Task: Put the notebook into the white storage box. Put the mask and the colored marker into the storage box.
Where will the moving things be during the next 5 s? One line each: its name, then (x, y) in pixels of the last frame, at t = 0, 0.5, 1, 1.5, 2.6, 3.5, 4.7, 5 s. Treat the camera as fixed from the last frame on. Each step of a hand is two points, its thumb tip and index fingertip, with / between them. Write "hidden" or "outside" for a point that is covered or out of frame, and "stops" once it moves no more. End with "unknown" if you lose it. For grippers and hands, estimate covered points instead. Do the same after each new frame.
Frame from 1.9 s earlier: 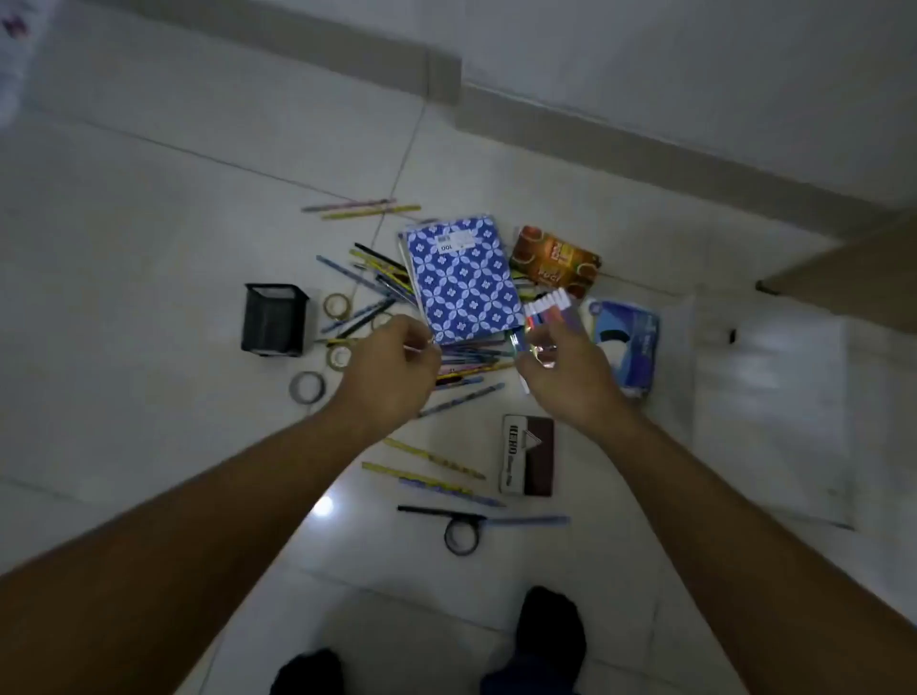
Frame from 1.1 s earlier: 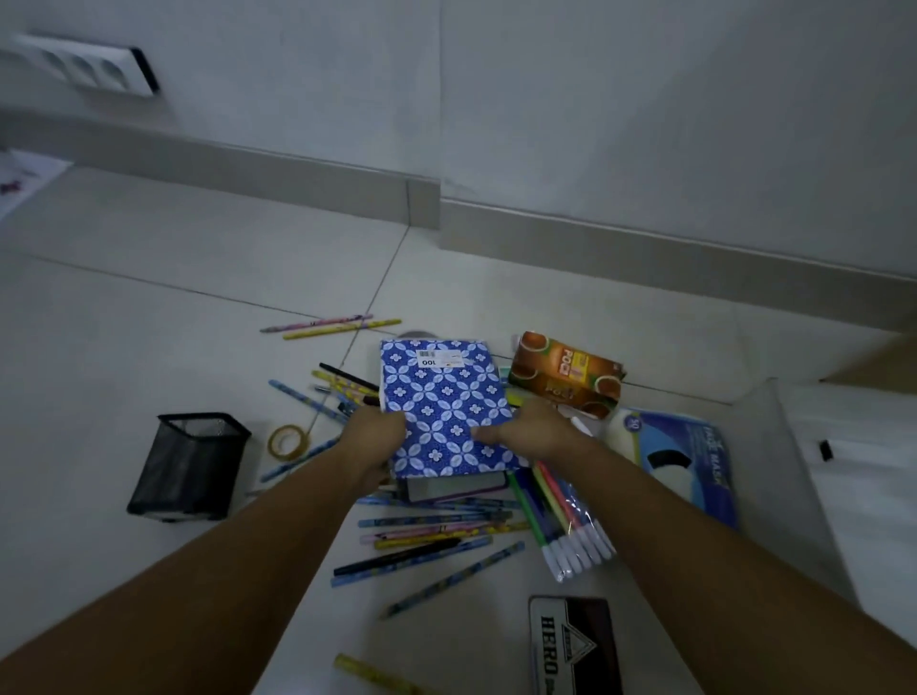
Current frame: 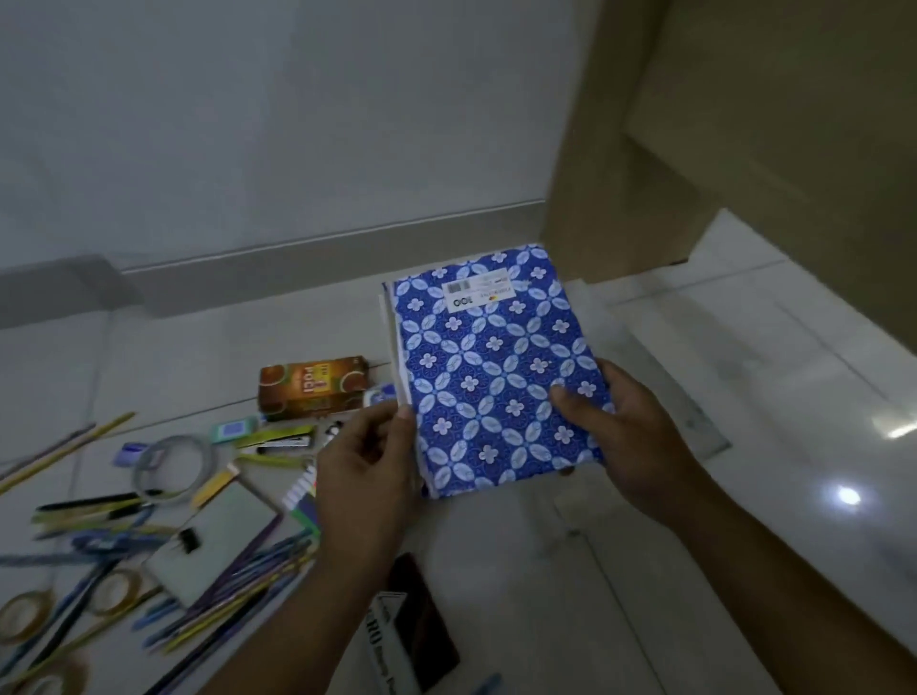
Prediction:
blue patterned notebook: (496, 370) (640, 396) (589, 468) (576, 500) (662, 559) stops
blue face mask pack: (378, 397) (378, 397) (378, 397) (378, 397) (412, 409) (431, 396) (576, 399) (615, 406)
pack of colored markers: (305, 494) (305, 494) (305, 494) (305, 494) (345, 496) (307, 458) (475, 440) (533, 444)
left hand: (405, 406)/(416, 401) (545, 487)/(537, 483) (520, 519)/(519, 488) (526, 518)/(538, 510) (342, 532)/(349, 541) (304, 484)/(306, 453) (463, 458)/(460, 423) (523, 455)/(514, 425)
right hand: (550, 390)/(550, 369) (659, 413)/(666, 402) (602, 472)/(595, 460) (582, 528)/(596, 491) (397, 448)/(453, 390) (430, 416)/(480, 332) (570, 408)/(579, 445) (594, 466)/(565, 445)

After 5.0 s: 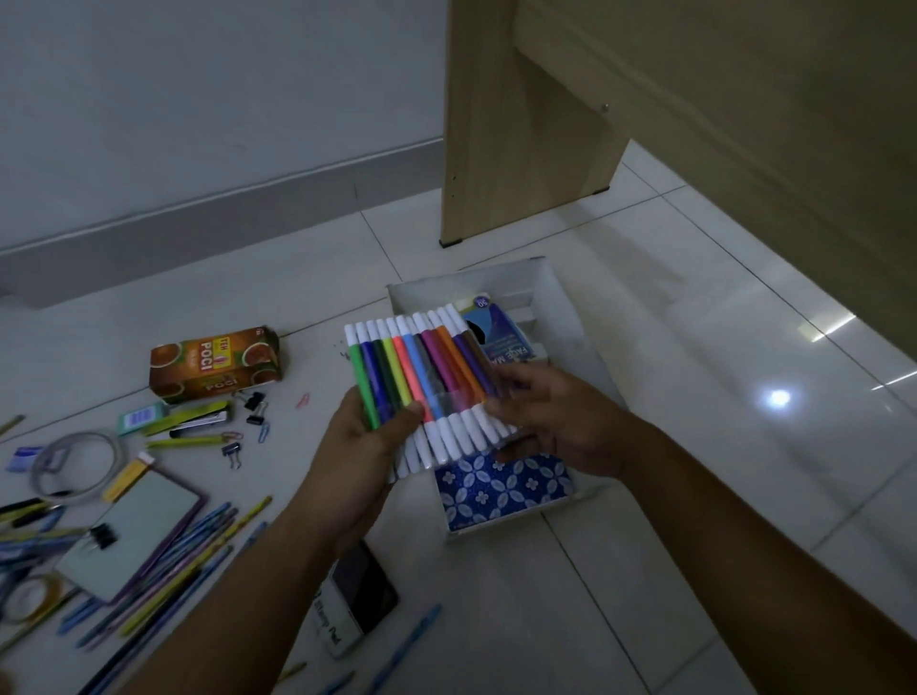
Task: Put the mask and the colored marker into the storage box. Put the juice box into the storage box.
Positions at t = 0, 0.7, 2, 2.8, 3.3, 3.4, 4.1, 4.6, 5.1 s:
blue face mask pack: (490, 332) (490, 332) (468, 349) (452, 349) stops
pack of colored markers: (428, 388) (501, 438) (492, 473) stops
orange juice box: (215, 364) (215, 364) (215, 364) (215, 364) (204, 365) (209, 365) (195, 344) (451, 300) (532, 313)
left hand: (420, 400)/(416, 372) (418, 416)/(407, 377) (432, 429)/(417, 374) (331, 469)/(341, 455) (185, 508)/(197, 497) (167, 505)/(178, 497) (183, 474)/(195, 461) (373, 412)/(372, 393) (429, 426)/(422, 375)
right hand: (491, 401)/(470, 385) (528, 401)/(505, 378) (520, 360)/(543, 331) (439, 356)/(451, 332) (244, 380)/(255, 345) (241, 380)/(247, 340) (223, 365)/(233, 324) (465, 355)/(502, 314) (533, 362)/(571, 336)

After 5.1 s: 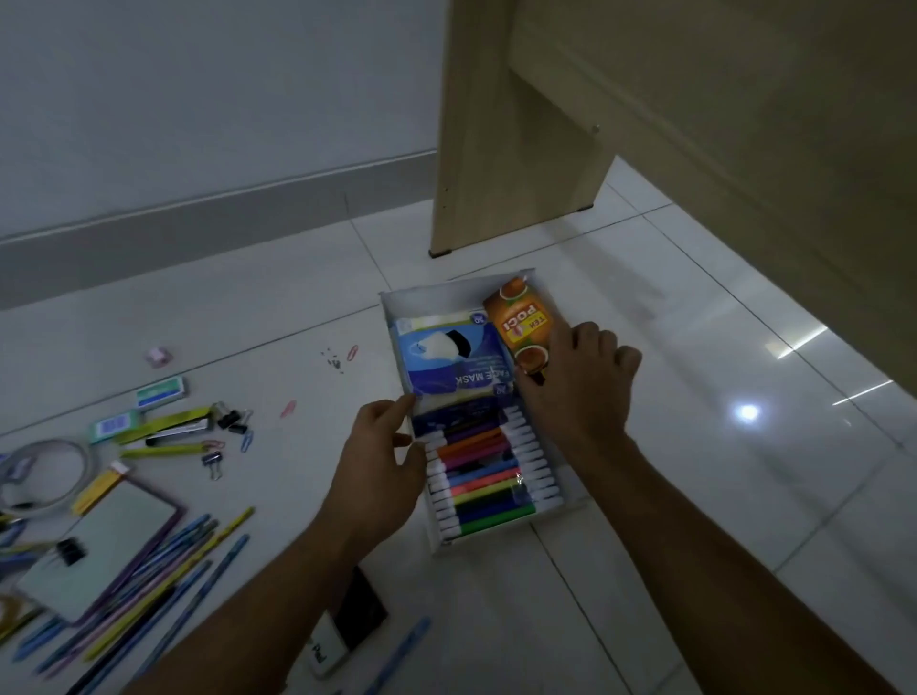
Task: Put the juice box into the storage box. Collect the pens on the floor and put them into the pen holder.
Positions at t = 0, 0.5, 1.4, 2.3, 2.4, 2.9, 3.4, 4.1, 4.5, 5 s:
bunch of mostly blue patterned pencils: (143, 590) (143, 590) (143, 590) (143, 590) (143, 590) (143, 590) (156, 596) (213, 553) (103, 459) (14, 577)
left hand: (422, 435)/(415, 384) (421, 438)/(418, 391) (355, 473)/(360, 455) outside outside outside outside outside outside outside
right hand: (525, 372)/(562, 348) (519, 405)/(543, 381) (463, 377)/(465, 362) outside outside (114, 661)/(105, 615) (167, 652)/(98, 587) (167, 609)/(167, 574) outside/(22, 539) outside

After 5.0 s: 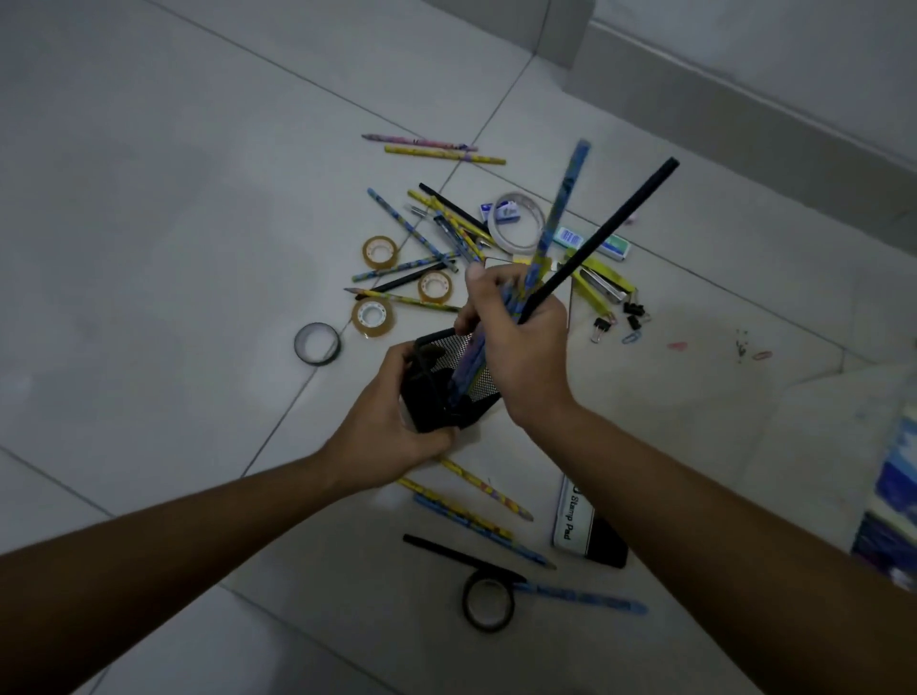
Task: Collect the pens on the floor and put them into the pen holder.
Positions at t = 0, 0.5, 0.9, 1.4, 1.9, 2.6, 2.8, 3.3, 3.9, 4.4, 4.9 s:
black mesh pen holder: (447, 383) (451, 383) (455, 377) (459, 378) (445, 376) (447, 409) (448, 406) (433, 392) (414, 363) (379, 350) (381, 374)
bunch of mostly blue patterned pencils: (513, 294) (491, 325) (486, 334) (489, 336) (469, 326) (471, 353) (468, 346) (450, 327) (432, 303) (392, 280) (406, 314)
bunch of yellow and blue pencils with a black pen: (476, 519) (476, 519) (476, 519) (476, 519) (476, 519) (476, 519) (476, 519) (497, 484) (487, 439) (491, 441) (476, 487)
left hand: (460, 425)/(441, 344) (464, 430)/(446, 349) (463, 422)/(445, 344) (458, 428)/(444, 348) (448, 423)/(429, 347) (447, 463)/(428, 385) (449, 458)/(431, 381) (438, 441)/(417, 367) (423, 413)/(394, 344) (390, 398)/(358, 336) (387, 425)/(364, 353)
right hand: (483, 274)/(474, 305) (499, 281)/(480, 291) (522, 280)/(507, 280) (586, 262)/(565, 302) (493, 332)/(497, 339) (537, 595)/(507, 472) (526, 575)/(520, 501) (540, 512)/(550, 513) (461, 456)/(482, 410) (498, 455)/(506, 444) (476, 504)/(499, 488)

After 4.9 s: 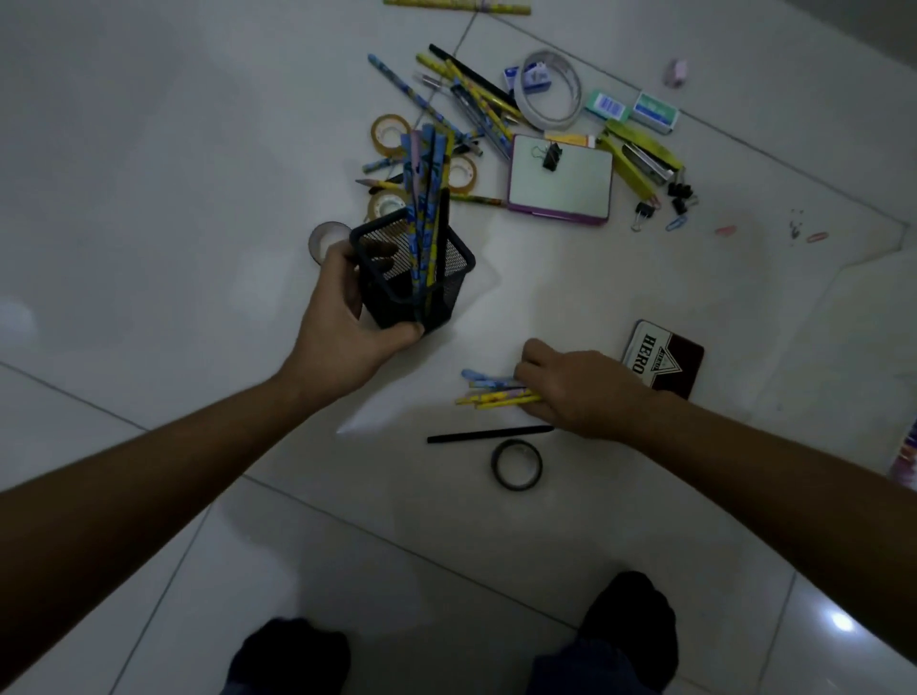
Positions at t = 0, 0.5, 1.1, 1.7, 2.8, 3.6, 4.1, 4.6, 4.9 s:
black mesh pen holder: (411, 272) (407, 268) (390, 264) (403, 270) (374, 232) (449, 184) (372, 168) (361, 170) (347, 181)
bunch of mostly blue patterned pencils: (427, 208) (422, 203) (401, 203) (413, 208) (375, 154) (439, 119) (337, 96) (323, 93) (311, 104)
bunch of yellow and blue pencils with a black pen: (509, 390) (494, 424) (503, 406) (558, 304) (401, 162) (465, 137) (369, 114) (358, 108) (345, 117)
bunch of mixed pencils and pens: (466, 122) (466, 122) (466, 122) (466, 122) (466, 122) (466, 122) (466, 122) (485, 89) (431, 58)
left hand: (422, 326)/(389, 250) (419, 325)/(388, 239) (407, 318)/(372, 235) (417, 323)/(383, 239) (395, 279)/(357, 197) (467, 242)/(431, 157) (402, 221)/(354, 141) (390, 218)/(343, 143) (384, 234)/(330, 152)
right hand: (516, 403)/(537, 388) (491, 432)/(492, 409) (497, 412)/(507, 393) (533, 293)/(529, 320) (426, 8)/(389, 73) (582, 147)/(590, 124) (516, 177)/(530, 148) (497, 138)/(500, 121) (430, 109)/(456, 105)

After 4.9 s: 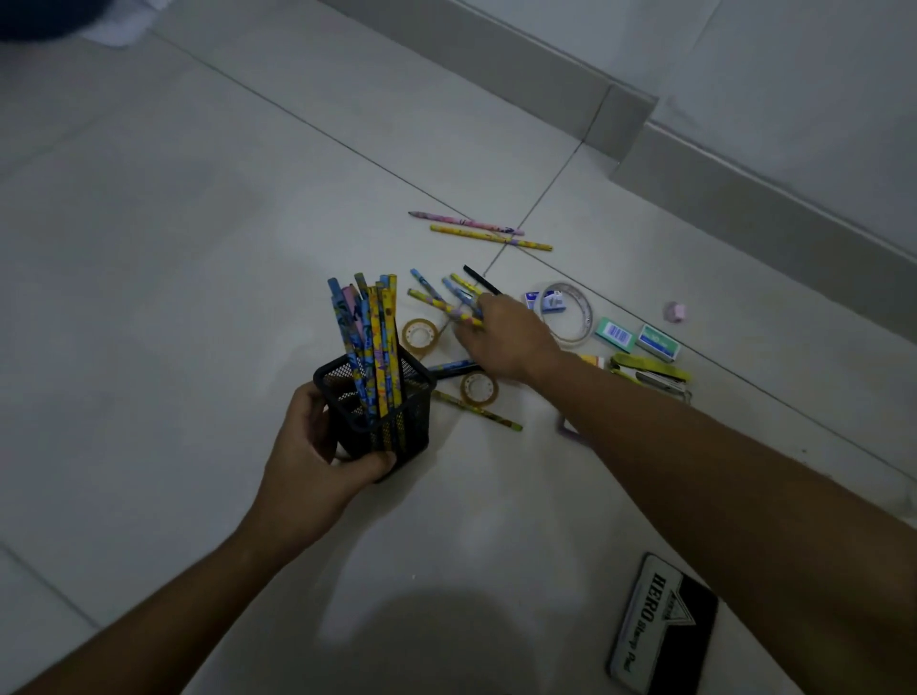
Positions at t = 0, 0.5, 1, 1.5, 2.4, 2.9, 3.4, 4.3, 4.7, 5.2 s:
black mesh pen holder: (374, 410) (351, 419) (345, 423) (336, 427) (380, 415) (412, 421) (412, 417) (406, 408) (403, 402) (425, 368)
bunch of mostly blue patterned pencils: (355, 344) (331, 361) (324, 364) (313, 368) (363, 355) (403, 354) (403, 339) (402, 349) (388, 337) (418, 301)
bunch of yellow and blue pencils with a black pen: (383, 351) (362, 364) (355, 367) (345, 371) (391, 361) (426, 355) (430, 329) (424, 351) (413, 341) (440, 304)
bunch of mixed pencils and pens: (466, 308) (457, 322) (456, 364) (458, 380) (543, 303) (500, 281) (487, 309) (444, 353) (431, 357) (452, 330)
left hand: (400, 465)/(363, 381) (371, 477)/(339, 389) (365, 477)/(334, 393) (358, 482)/(324, 398) (397, 471)/(361, 384) (430, 469)/(398, 392) (426, 464)/(395, 386) (421, 458)/(388, 378) (417, 446)/(381, 369) (426, 408)/(404, 334)
right hand: (458, 325)/(481, 322) (451, 347)/(468, 336) (458, 373)/(442, 348) (423, 412)/(438, 382) (524, 263)/(507, 272) (459, 262)/(452, 286) (550, 248)/(464, 269) (446, 303)/(442, 264) (502, 311)/(499, 295) (489, 304)/(488, 288)

